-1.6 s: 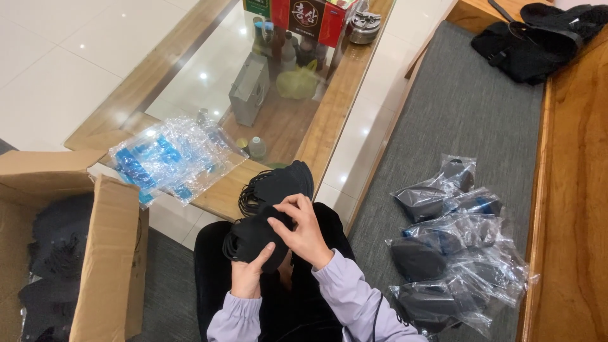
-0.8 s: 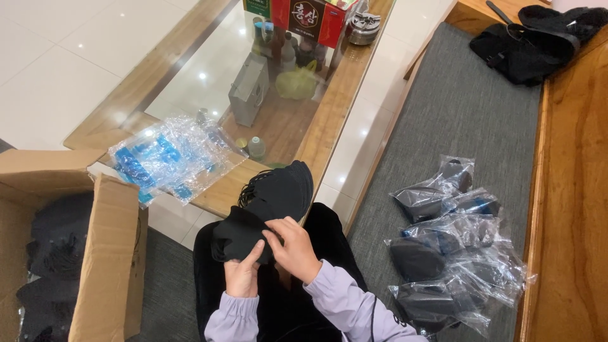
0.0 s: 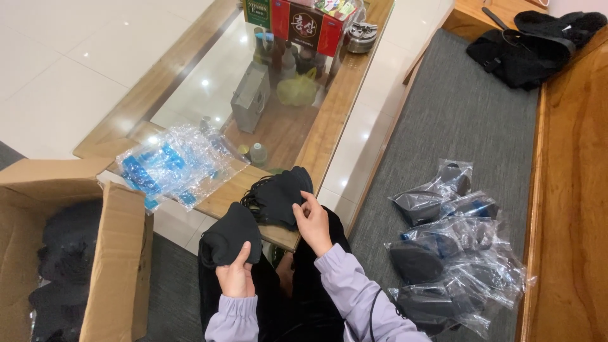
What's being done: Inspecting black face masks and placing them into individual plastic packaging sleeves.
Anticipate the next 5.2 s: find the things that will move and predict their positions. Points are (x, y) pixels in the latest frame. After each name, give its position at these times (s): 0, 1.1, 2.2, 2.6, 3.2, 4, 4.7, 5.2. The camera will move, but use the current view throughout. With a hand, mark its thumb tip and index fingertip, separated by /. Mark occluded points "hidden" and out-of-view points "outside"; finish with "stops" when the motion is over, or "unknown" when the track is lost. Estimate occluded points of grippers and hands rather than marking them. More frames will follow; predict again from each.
small stack of black face masks: (231, 237) (235, 227) (260, 231) (242, 227) (207, 223) (225, 222) (234, 222) (248, 227)
black face mask: hidden hidden (262, 224) (251, 213) (278, 188) (278, 189) (278, 189) hidden
left hand: (245, 248)/(239, 238) (254, 235)/(237, 226) (271, 243)/(270, 235) (263, 234)/(258, 224) (219, 231)/(212, 224) (235, 234)/(230, 225) (245, 235)/(240, 225) (262, 239)/(258, 226)
right hand: (296, 208)/(301, 195) (300, 206)/(309, 188) (275, 212)/(277, 200) (272, 222)/(272, 215) (291, 199)/(296, 189) (293, 202)/(296, 181) (290, 199)/(290, 186) (270, 208)/(270, 187)

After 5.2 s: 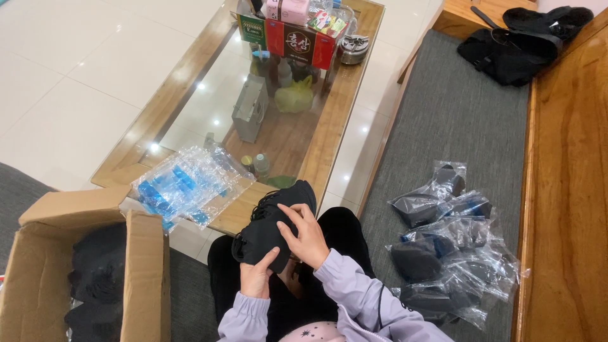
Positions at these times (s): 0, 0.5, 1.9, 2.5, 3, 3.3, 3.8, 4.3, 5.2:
small stack of black face masks: (261, 243) (261, 245) (232, 241) (247, 240) (252, 240) (256, 242) (265, 242) (248, 249) (231, 240)
black face mask: (264, 240) (264, 239) (288, 207) (288, 207) (288, 207) (288, 207) hidden hidden hidden
black face mask: hidden hidden hidden hidden hidden hidden (267, 240) (252, 236) (285, 208)
left hand: (275, 253)/(270, 241) (276, 254)/(272, 245) (243, 251)/(239, 243) (256, 252)/(253, 245) (262, 252)/(257, 242) (265, 251)/(261, 242) (276, 253)/(275, 246) (265, 248)/(261, 242) (243, 251)/(237, 242)
right hand: (282, 226)/(280, 207) (281, 229)/(278, 221) (300, 214)/(304, 206) (299, 215)/(299, 201) (300, 216)/(299, 201) (295, 214)/(294, 202) (280, 225)/(279, 211) (274, 242)/(275, 232) (298, 215)/(303, 201)

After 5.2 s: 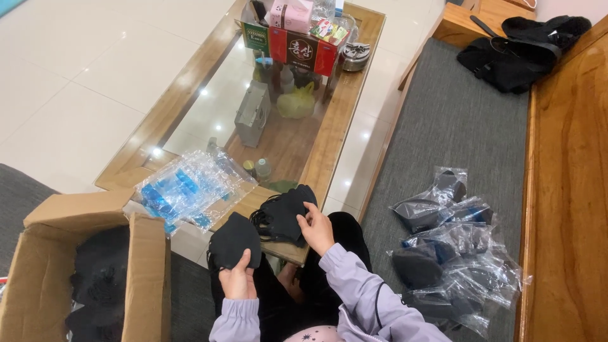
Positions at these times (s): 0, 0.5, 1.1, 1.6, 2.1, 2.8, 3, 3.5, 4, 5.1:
small stack of black face masks: (234, 242) (247, 241) (259, 242) (269, 245) (257, 248) (243, 248) (231, 243) (242, 241) (250, 241) (256, 242)
black face mask: hidden hidden hidden (271, 240) (257, 234) (261, 226) (276, 206) (286, 211) stops
left hand: (245, 254)/(239, 245) (255, 252)/(250, 245) (266, 251)/(264, 244) (277, 255)/(274, 247) (266, 251)/(265, 245) (255, 254)/(249, 253) (241, 252)/(231, 262) (251, 254)/(240, 261) (259, 254)/(250, 256) (264, 253)/(258, 252)
right hand: (300, 218)/(305, 205) (300, 219)/(300, 201) (288, 219)/(287, 209) (283, 229)/(283, 214) (276, 243)/(276, 234) (282, 226)/(282, 219) (293, 210)/(293, 207) (301, 216)/(305, 203) (290, 223)/(293, 199) (288, 219)/(288, 200)

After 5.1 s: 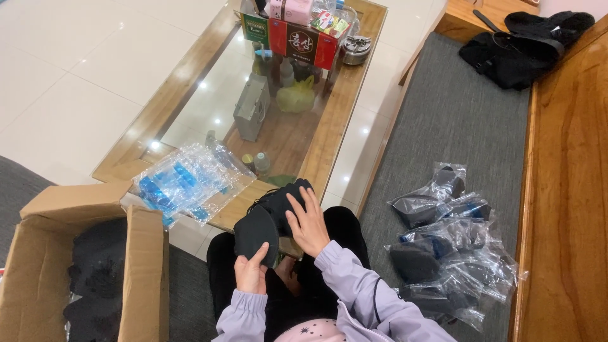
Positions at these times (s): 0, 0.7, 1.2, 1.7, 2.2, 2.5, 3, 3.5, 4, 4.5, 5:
small stack of black face masks: (257, 237) (262, 240) (257, 244) (258, 242) (231, 236) (240, 237) (245, 238) (249, 237) (257, 236) (281, 210) hidden
black face mask: hidden (264, 236) (256, 231) (263, 223) (288, 203) (287, 206) (288, 206) (288, 206) (288, 206) hidden hidden
left hand: (264, 247)/(258, 247) (272, 251)/(269, 246) (265, 248)/(256, 253) (268, 249)/(263, 237) (241, 247)/(236, 240) (248, 248)/(246, 242) (254, 249)/(250, 242) (257, 249)/(253, 242) (265, 248)/(260, 239) (256, 248)/(245, 239) (256, 250)/(247, 238)
right hand: (289, 214)/(289, 196) (276, 228)/(272, 207) (273, 237)/(275, 227) (282, 227)/(282, 220) (299, 212)/(301, 210) (299, 213)/(302, 202) (299, 214)/(300, 199) (298, 213)/(299, 200) (274, 237)/(276, 232) (296, 213)/(297, 209) (297, 213)/(312, 192)

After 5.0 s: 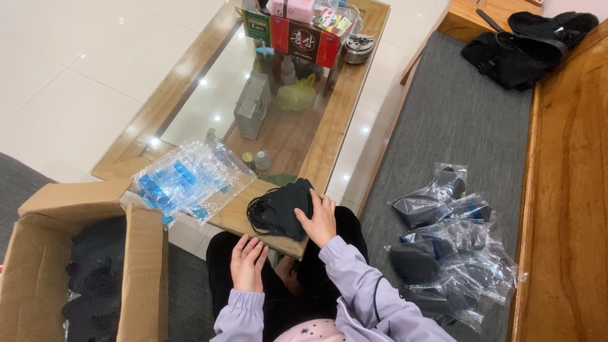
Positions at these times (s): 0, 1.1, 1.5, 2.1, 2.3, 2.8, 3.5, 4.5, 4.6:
thick stack of black face masks: (284, 208) (283, 222) stops
left hand: (256, 247)/(247, 235) (275, 226)/(266, 191) (278, 231)/(273, 200) (270, 234)/(272, 198) (275, 231)/(271, 201) (278, 234)/(275, 202) (282, 232)/(277, 207) (268, 238)/(275, 205) (267, 236)/(277, 204)
right hand: (298, 210)/(313, 190) (282, 229)/(288, 209) (283, 232)/(285, 212) (286, 231)/(286, 212) (286, 229)/(284, 208) (287, 230)/(284, 206) (287, 228)/(283, 206) (288, 230)/(286, 211) (288, 230)/(286, 211)

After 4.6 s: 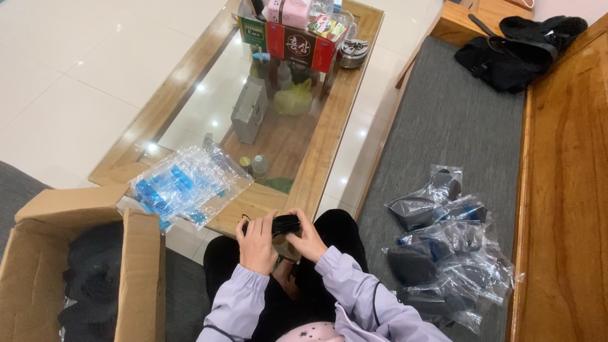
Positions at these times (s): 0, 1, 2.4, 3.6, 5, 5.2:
left hand: (265, 242)/(275, 209) (270, 244)/(276, 213) (270, 245)/(275, 211) (248, 218)/(271, 213) (225, 200)/(213, 193) (206, 193)/(207, 198)
right hand: (286, 236)/(284, 216) (291, 236)/(285, 210) (286, 237)/(285, 220) (275, 229)/(280, 218) (287, 217)/(290, 212) (287, 218)/(289, 212)

